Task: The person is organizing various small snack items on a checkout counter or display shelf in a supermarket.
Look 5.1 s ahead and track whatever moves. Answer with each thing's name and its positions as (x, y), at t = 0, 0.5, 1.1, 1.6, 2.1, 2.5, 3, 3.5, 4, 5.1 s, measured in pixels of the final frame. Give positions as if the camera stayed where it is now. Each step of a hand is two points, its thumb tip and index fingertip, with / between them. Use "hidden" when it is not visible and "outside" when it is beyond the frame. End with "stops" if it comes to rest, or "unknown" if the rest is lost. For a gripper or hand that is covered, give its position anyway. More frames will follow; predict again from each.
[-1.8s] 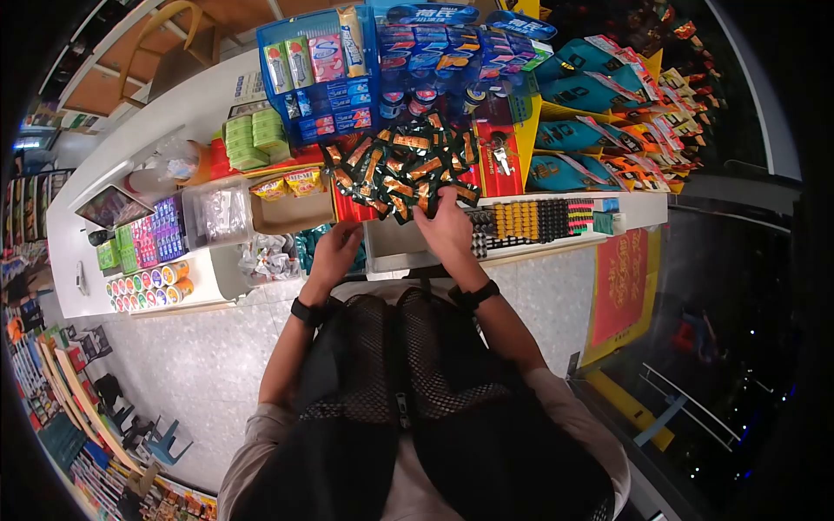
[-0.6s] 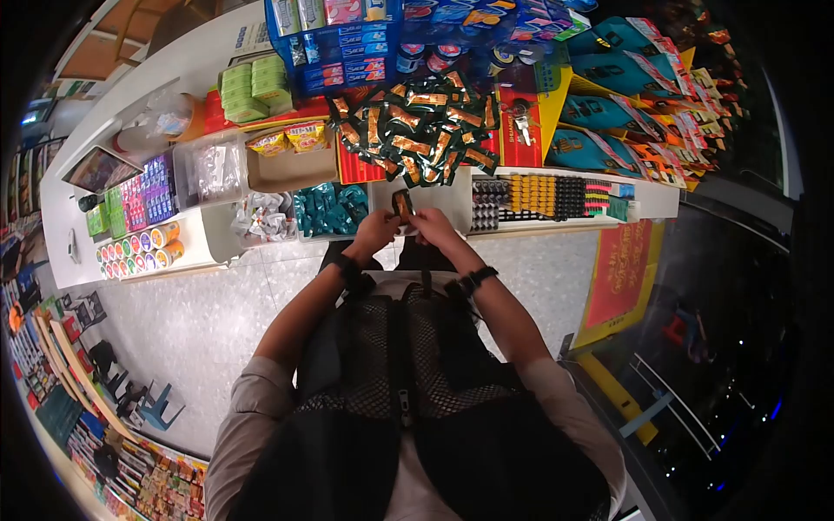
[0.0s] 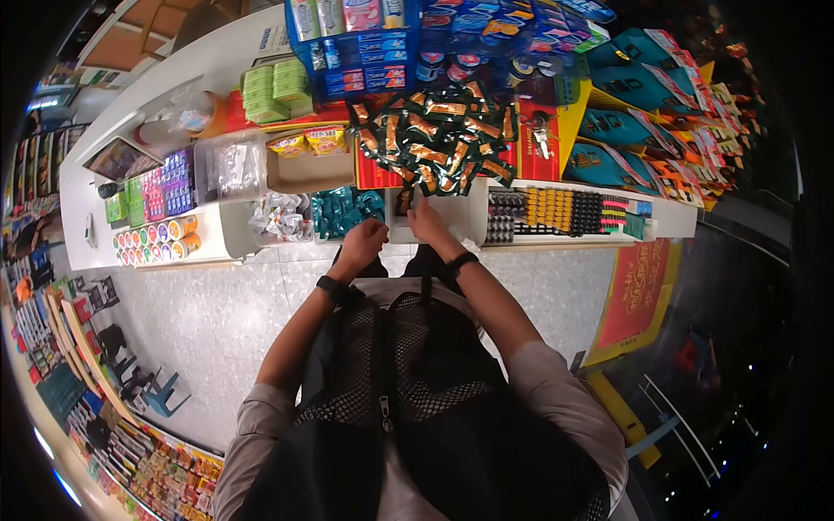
dark green and orange snack packet: (427, 178) (429, 180) (428, 209) (428, 209) (422, 205) (428, 200) (430, 194) (430, 194) hidden hidden
dark green and orange snack packet: hidden hidden (456, 176) (456, 176) (458, 173) (459, 222) (446, 222) (444, 205) hidden hidden
left hand: (384, 229)/(383, 232) (429, 199)/(435, 204) (402, 206)/(410, 212) (408, 212)/(412, 216) (428, 235)/(428, 223) (423, 215)/(426, 199) (440, 219)/(443, 231) (420, 207)/(413, 207) (472, 195)/(475, 204) (470, 180)/(469, 187)
right hand: (414, 208)/(418, 203) (451, 190)/(445, 200) (444, 227)/(444, 244) (452, 191)/(437, 198) (443, 182)/(435, 193) (460, 239)/(466, 249) (451, 239)/(455, 247) (458, 247)/(464, 249) (505, 181)/(521, 166) (502, 176)/(518, 165)

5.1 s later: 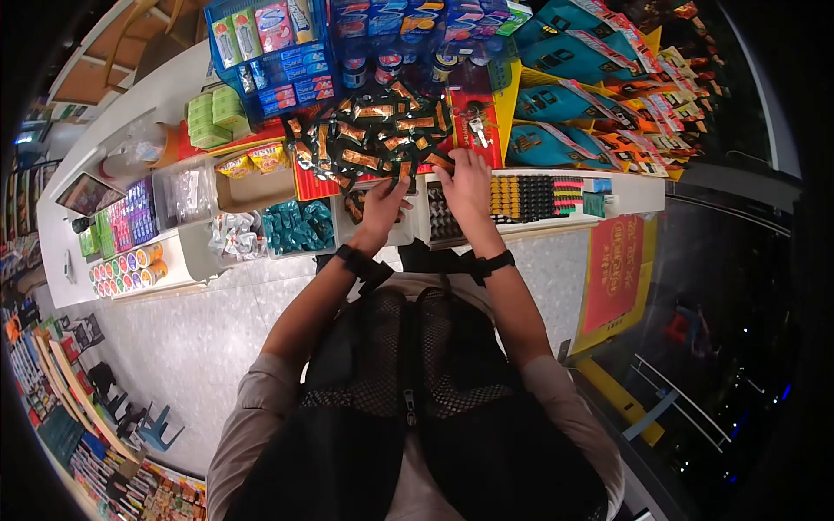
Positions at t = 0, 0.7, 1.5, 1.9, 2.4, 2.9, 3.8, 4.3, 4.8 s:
dark green and orange snack packet: (404, 173) (377, 212) (373, 213) hidden hidden hidden hidden hidden hidden
dark green and orange snack packet: (440, 162) (462, 154) (475, 144) (467, 151) (393, 208) hidden hidden hidden hidden
dark green and orange snack packet: hidden hidden hidden hidden (358, 161) (356, 159) (372, 208) hidden hidden
dark green and orange snack packet: hidden hidden hidden hidden hidden hidden (382, 163) (379, 163) (389, 211)
left hand: (405, 178)/(407, 185) (371, 222)/(375, 235) (352, 232)/(352, 235) (441, 184)/(435, 178) (367, 229)/(355, 234) (357, 185)/(369, 191) (356, 224)/(353, 225) (362, 219)/(365, 218) (370, 227)/(377, 230)
right hand: (438, 170)/(452, 156) (450, 163)/(461, 161) (468, 167)/(474, 166) (476, 154)/(483, 156) (398, 230)/(402, 229) (360, 176)/(374, 152) (398, 198)/(407, 182) (387, 195)/(390, 181) (387, 236)/(395, 234)

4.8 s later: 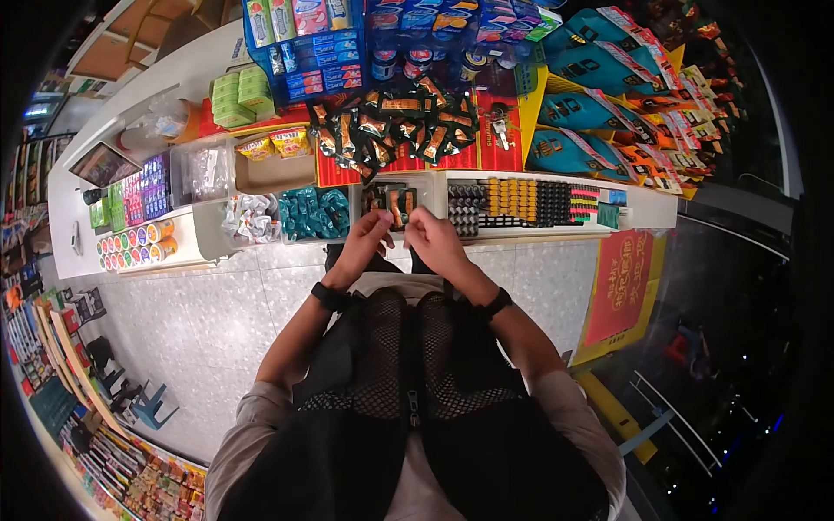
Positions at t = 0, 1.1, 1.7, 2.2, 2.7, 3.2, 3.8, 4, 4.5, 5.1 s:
dark green and orange snack packet: (434, 143) (410, 208) (403, 211) hidden hidden hidden hidden hidden hidden hidden
dark green and orange snack packet: hidden (466, 123) (476, 130) (437, 183) (403, 211) (403, 211) (403, 211) hidden hidden hidden
dark green and orange snack packet: hidden (441, 146) (441, 146) (441, 146) (441, 146) (444, 146) (389, 197) hidden hidden hidden
dark green and orange snack packet: hidden hidden hidden (460, 146) (460, 146) (460, 145) (459, 143) (466, 154) (408, 199) hidden
dark green and orange snack packet: hidden hidden hidden hidden hidden hidden hidden hidden (409, 144) (382, 151)
left hand: (389, 218)/(395, 222) (403, 212)/(403, 221) (394, 215)/(390, 214) (403, 217)/(406, 216) (359, 211)/(352, 214) (419, 178)/(416, 178) (379, 217)/(371, 216) (398, 211)/(393, 209) (391, 214)/(376, 212) (359, 182)/(364, 186)
right hand: (405, 228)/(413, 227) (417, 226)/(420, 228) (478, 159)/(480, 143) (432, 207)/(444, 203) (415, 198)/(421, 192) (436, 160)/(455, 162) (459, 153)/(476, 145) (465, 162)/(481, 161) (417, 218)/(427, 212) (373, 161)/(402, 152)

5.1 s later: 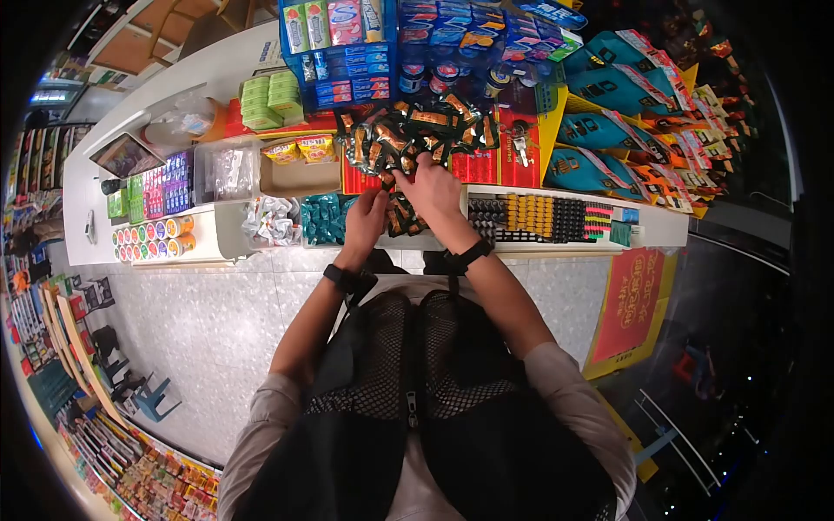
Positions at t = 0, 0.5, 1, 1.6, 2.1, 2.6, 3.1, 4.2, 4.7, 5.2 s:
dark green and orange snack packet: (407, 163) (414, 202) (401, 211) (401, 211) hidden hidden hidden hidden hidden hidden
dark green and orange snack packet: hidden (323, 175) (323, 175) (324, 157) (404, 226) hidden hidden hidden hidden hidden
dark green and orange snack packet: hidden (353, 178) (353, 178) (353, 178) (353, 178) (357, 178) (414, 220) hidden hidden hidden
dark green and orange snack packet: hidden (380, 174) (380, 174) (380, 174) (380, 174) (380, 174) (380, 174) (406, 230) hidden hidden
dark green and orange snack packet: hidden hidden hidden hidden hidden hidden hidden (435, 157) (422, 145) (410, 206)
left hand: (384, 192)/(388, 196) (405, 203)/(405, 210) (345, 202)/(342, 212) (326, 170)/(313, 171) (391, 231)/(389, 237) (349, 187)/(354, 205) (398, 243)/(400, 255) (400, 236)/(396, 237) (385, 221)/(380, 219) (395, 217)/(397, 221)
right hand: (397, 172)/(426, 164) (429, 210)/(434, 209) (420, 235)/(421, 231) (414, 231)/(416, 227) (412, 235)/(417, 236) (389, 228)/(391, 223) (412, 230)/(419, 238) (408, 229)/(415, 230) (390, 156)/(404, 136) (408, 217)/(414, 222)

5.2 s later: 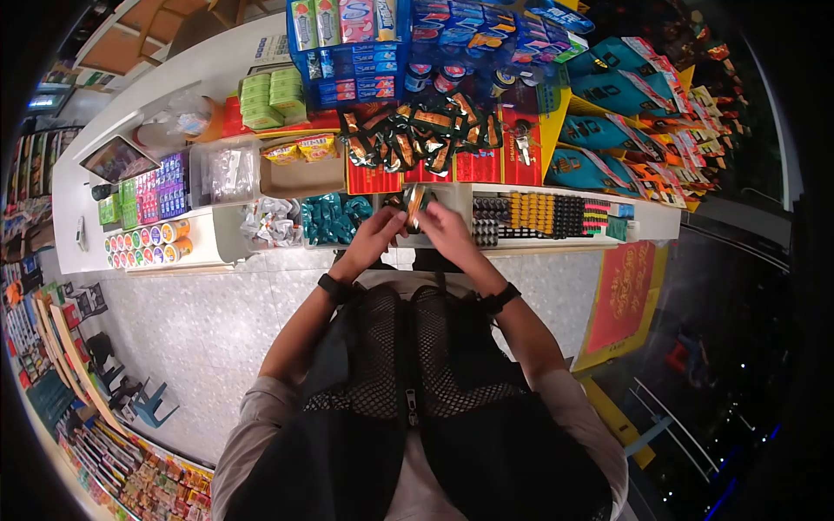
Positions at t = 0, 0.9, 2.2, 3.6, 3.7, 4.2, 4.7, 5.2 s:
dark green and orange snack packet: hidden hidden hidden (432, 153) (432, 153) (435, 156) (411, 214) hidden
left hand: (404, 217)/(405, 222) (389, 216)/(385, 213) (400, 228)/(404, 231) (373, 213)/(366, 207) (377, 216)/(370, 210) (400, 206)/(396, 207) (410, 215)/(399, 217) (387, 208)/(382, 210)
right hand: (416, 217)/(420, 221) (418, 176)/(427, 169) (417, 234)/(418, 237) (412, 210)/(417, 205) (431, 173)/(439, 164) (440, 160)/(445, 154) (416, 211)/(419, 210) (434, 180)/(454, 157)

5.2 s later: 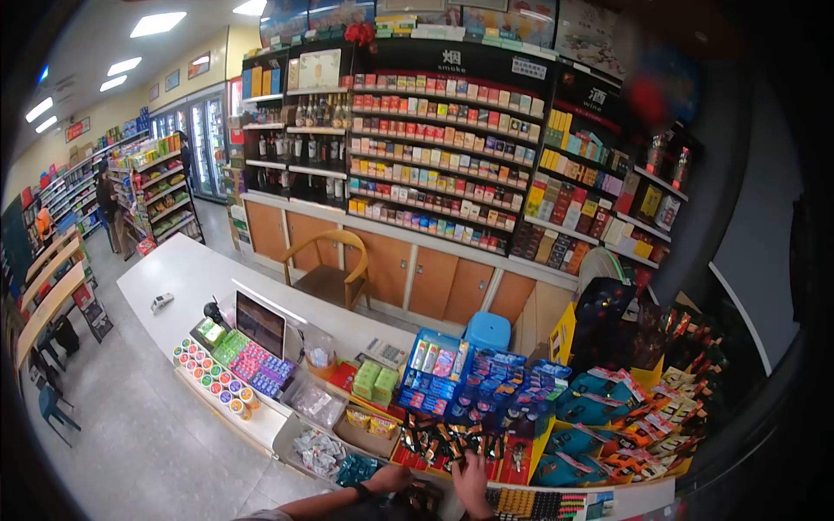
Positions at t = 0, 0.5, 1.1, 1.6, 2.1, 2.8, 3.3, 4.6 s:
dark green and orange snack packet: (460, 456) (460, 446) (411, 490) hidden hidden hidden hidden hidden
dark green and orange snack packet: hidden hidden (455, 468) (451, 469) (422, 493) hidden hidden hidden
dark green and orange snack packet: hidden hidden hidden hidden (448, 440) (460, 433) (435, 477) hidden
dark green and orange snack packet: hidden hidden hidden hidden hidden hidden (454, 438) (426, 488)
left hand: (413, 476)/(407, 478) (414, 479)/(408, 479) (404, 490)/(396, 491) (417, 483)/(413, 481) (403, 486)/(394, 482) (425, 471)/(421, 471) (428, 475)/(427, 479) (421, 496)/(414, 500)
right hand: (452, 465)/(468, 455) (456, 449)/(463, 441) (416, 497)/(417, 500) (451, 472)/(461, 462) (429, 492)/(434, 489) (447, 442)/(457, 434) (443, 476)/(444, 476) (429, 492)/(431, 495)

